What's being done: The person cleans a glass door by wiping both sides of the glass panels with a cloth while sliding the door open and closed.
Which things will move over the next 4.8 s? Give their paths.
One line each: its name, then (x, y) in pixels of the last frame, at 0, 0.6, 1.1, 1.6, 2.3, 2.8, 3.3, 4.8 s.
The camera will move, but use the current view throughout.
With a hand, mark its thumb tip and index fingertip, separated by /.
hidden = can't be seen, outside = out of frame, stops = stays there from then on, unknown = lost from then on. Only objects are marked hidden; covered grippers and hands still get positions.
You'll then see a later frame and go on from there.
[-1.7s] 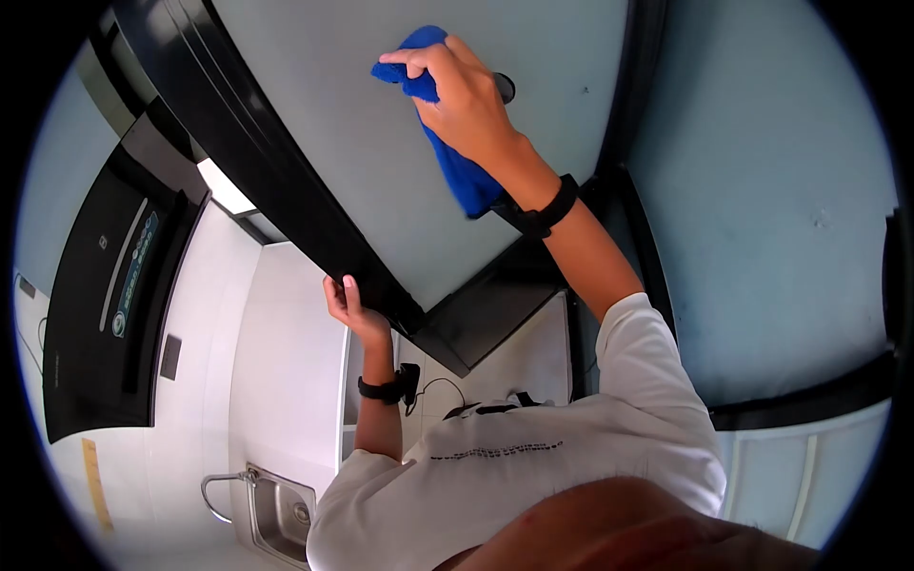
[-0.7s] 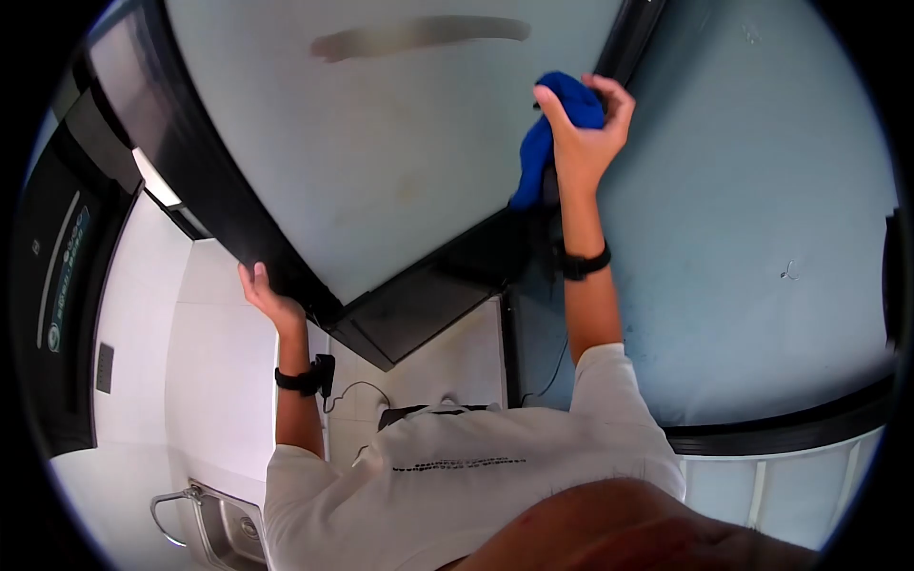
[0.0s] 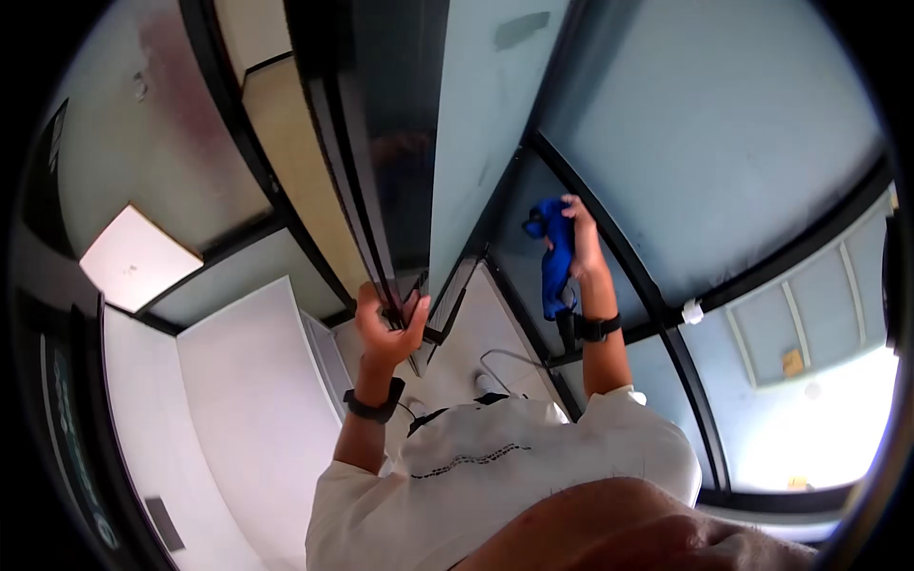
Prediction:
blue cloth: (556, 250) (581, 185) (672, 386) (583, 164) (559, 180) (685, 413) (626, 231) (556, 133)
black-framed frosted glass door: (450, 150) (524, 164) (643, 208) (691, 222) (669, 216) (650, 226) (594, 217) (394, 148)
left hand: (424, 295)/(402, 294) (473, 338)/(453, 314) (612, 366)/(614, 333) (660, 360)/(693, 363) (634, 392)/(655, 393) (617, 381)/(632, 401) (554, 357)/(556, 364) (374, 274)/(324, 254)
right hand: (563, 191)/(557, 187) (599, 144)/(611, 133) (700, 364)/(727, 384) (649, 101)/(648, 87) (629, 196)/(646, 183) (737, 385)/(765, 355) (631, 191)/(635, 176) (566, 118)/(547, 96)

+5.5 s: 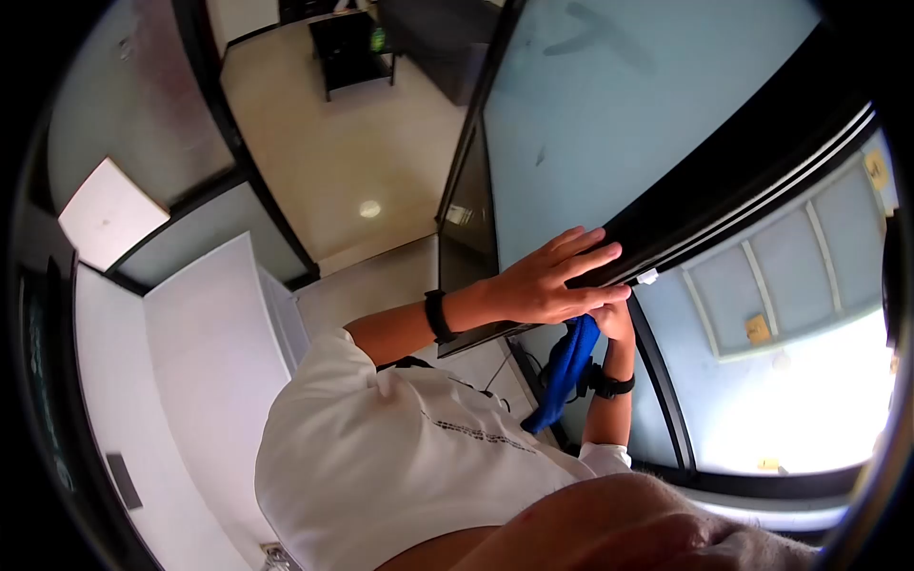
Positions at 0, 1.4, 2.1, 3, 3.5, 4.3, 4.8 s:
blue cloth: (567, 365) (467, 99) (448, 119) (460, 211) (508, 315) (600, 322) (585, 338)
black-framed frosted glass door: (607, 143) (353, 92) (330, 111) (361, 112) (578, 145) (612, 156) (614, 191)
left hand: (594, 298)/(626, 299) (293, 211)/(284, 178) (236, 213)/(241, 186) (386, 258)/(339, 201) (539, 305)/(551, 228) (634, 300)/(656, 264) (586, 304)/(595, 257)
right hand: (576, 299)/(578, 273) (475, 30)/(495, 29) (465, 79)/(469, 70) (460, 185)/(458, 141) (574, 290)/(583, 246) (651, 315)/(689, 298) (646, 278)/(667, 263)

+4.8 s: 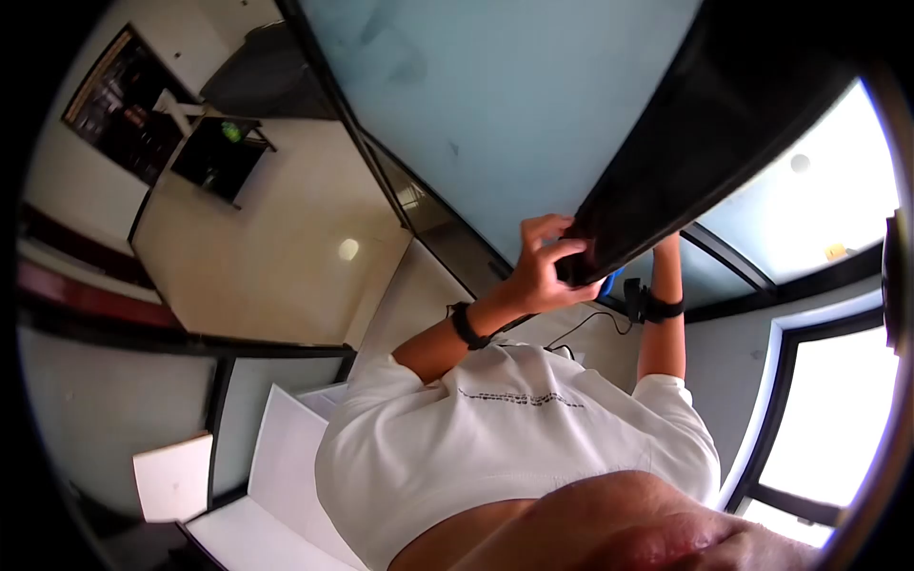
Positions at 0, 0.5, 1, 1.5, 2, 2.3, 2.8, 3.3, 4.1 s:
blue cloth: (607, 284) (427, 160) (322, 161) (333, 173) (255, 220) (304, 243) (399, 237) (629, 295) (627, 242)
black-framed frosted glass door: (536, 143) (327, 207) (226, 257) (223, 256) (219, 262) (209, 254) (268, 241) (509, 132) (503, 94)
left hand: (587, 275)/(565, 239) (457, 370)/(390, 352) (339, 384)/(281, 383) (315, 381)/(270, 381) (309, 376)/(270, 382) (308, 378)/(265, 381) (406, 379)/(341, 364) (603, 258)/(605, 233) (614, 232)/(597, 193)
right hand: (628, 185)/(638, 157) (401, 97)/(407, 83) (270, 105)/(269, 90) (265, 123)/(261, 103) (200, 167)/(185, 147) (248, 218)/(229, 205) (382, 176)/(374, 159) (606, 230)/(591, 217) (652, 173)/(647, 160)

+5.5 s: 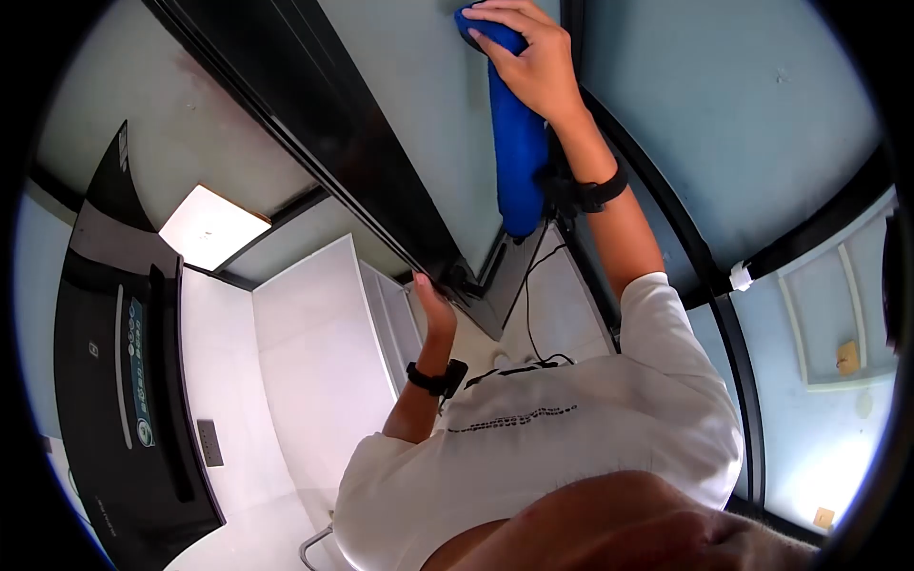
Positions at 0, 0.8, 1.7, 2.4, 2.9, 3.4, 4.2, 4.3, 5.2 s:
blue cloth: (514, 126) (530, 187) (733, 327) (702, 334) (647, 335) (529, 179) (482, 119) (463, 99) (588, 242)
black-framed frosted glass door: (421, 128) (450, 125) (711, 156) (670, 148) (640, 191) (435, 136) (383, 126) (383, 131) (415, 110)
left hand: (411, 271)/(424, 243) (466, 293)/(450, 254) (659, 302)/(673, 284) (618, 303)/(631, 297) (589, 357)/(596, 313) (454, 251)/(419, 229) (377, 222)/(361, 205) (374, 219)/(359, 206) (424, 254)/(396, 222)
right hand: (483, 33)/(473, 11) (544, 128)/(556, 110) (793, 307)/(788, 288) (770, 327)/(752, 331) (621, 332)/(640, 310) (539, 118)/(553, 98) (469, 89)/(471, 72) (443, 100)/(445, 80) (545, 233)/(542, 211)

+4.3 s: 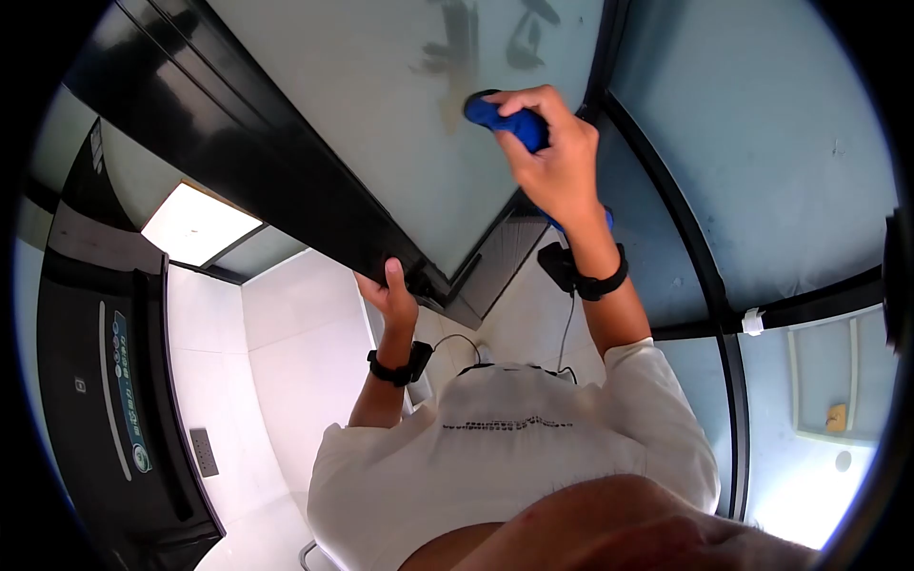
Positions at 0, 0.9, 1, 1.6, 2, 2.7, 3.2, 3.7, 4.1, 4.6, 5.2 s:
blue cloth: (520, 128) (636, 312) (597, 350) (645, 435) (627, 380) (633, 386) (628, 406) (600, 440) (577, 443) (568, 427) (593, 388)
black-framed frosted glass door: (400, 143) (451, 132) (487, 153) (709, 214) (740, 199) (736, 234) (737, 267) (749, 279) (785, 311) (780, 380) (794, 398)
left hand: (387, 253)/(367, 232) (446, 296)/(412, 256) (480, 336)/(448, 274) (676, 381)/(688, 362) (603, 303)/(618, 291) (635, 230)/(646, 226) (631, 300)/(648, 308) (629, 312)/(642, 327) (636, 315)/(640, 331) (648, 333)/(646, 342) (657, 344)/(655, 352)
right hand: (491, 124)/(500, 101) (591, 296)/(593, 274) (572, 344)/(572, 308) (672, 391)/(690, 372) (704, 338)/(728, 343) (689, 356)/(729, 384) (685, 409)/(691, 440) (650, 475)/(638, 487) (614, 492)/(584, 502) (562, 486)/(554, 477) (562, 452)/(563, 447)

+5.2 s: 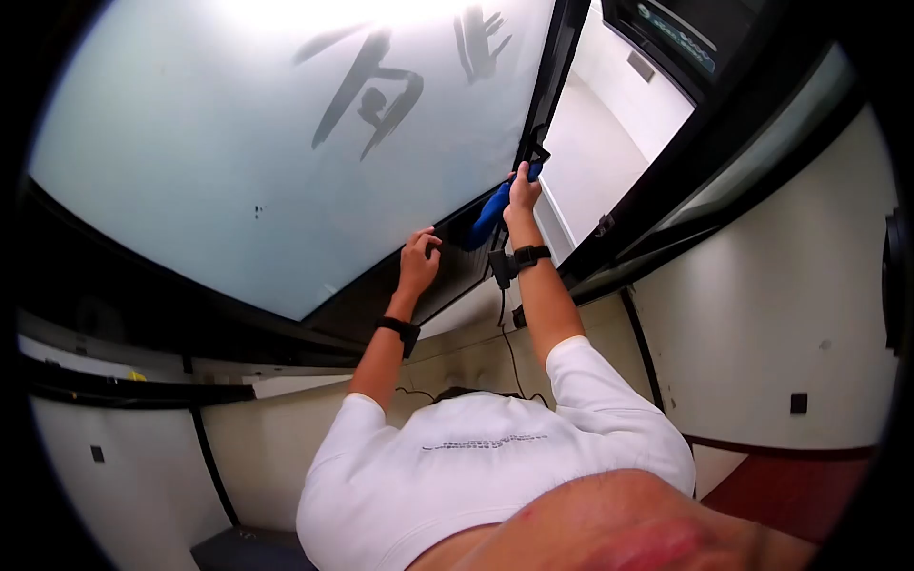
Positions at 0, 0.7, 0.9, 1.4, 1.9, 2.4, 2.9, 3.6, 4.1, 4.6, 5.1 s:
blue cloth: (496, 210) (508, 253) (505, 280) (496, 235) (515, 276) (534, 154) (580, 158) (681, 103) (627, 68) (639, 125) (685, 111)
black-framed frosted glass door: (314, 164) (340, 130) (337, 141) (299, 161) (316, 184) (294, 177) stops
left hand: (435, 251)/(437, 244) (540, 174)/(527, 175) (536, 186)/(526, 184) (477, 199)/(470, 202) (458, 203)/(450, 198) (526, 224)/(514, 214) (590, 156)/(586, 162) (742, 125)/(732, 109) (857, 391)/(879, 299) (783, 447)/(809, 378) (713, 139)/(707, 138)
right hand: (524, 157)/(518, 163) (511, 199)/(516, 210) (514, 228)/(522, 233) (498, 225)/(507, 221) (524, 234)/(522, 221) (535, 168)/(537, 148) (576, 187)/(568, 161) (693, 92)/(686, 78) (622, 59)/(617, 49) (628, 104)/(628, 91) (677, 123)/(684, 105)

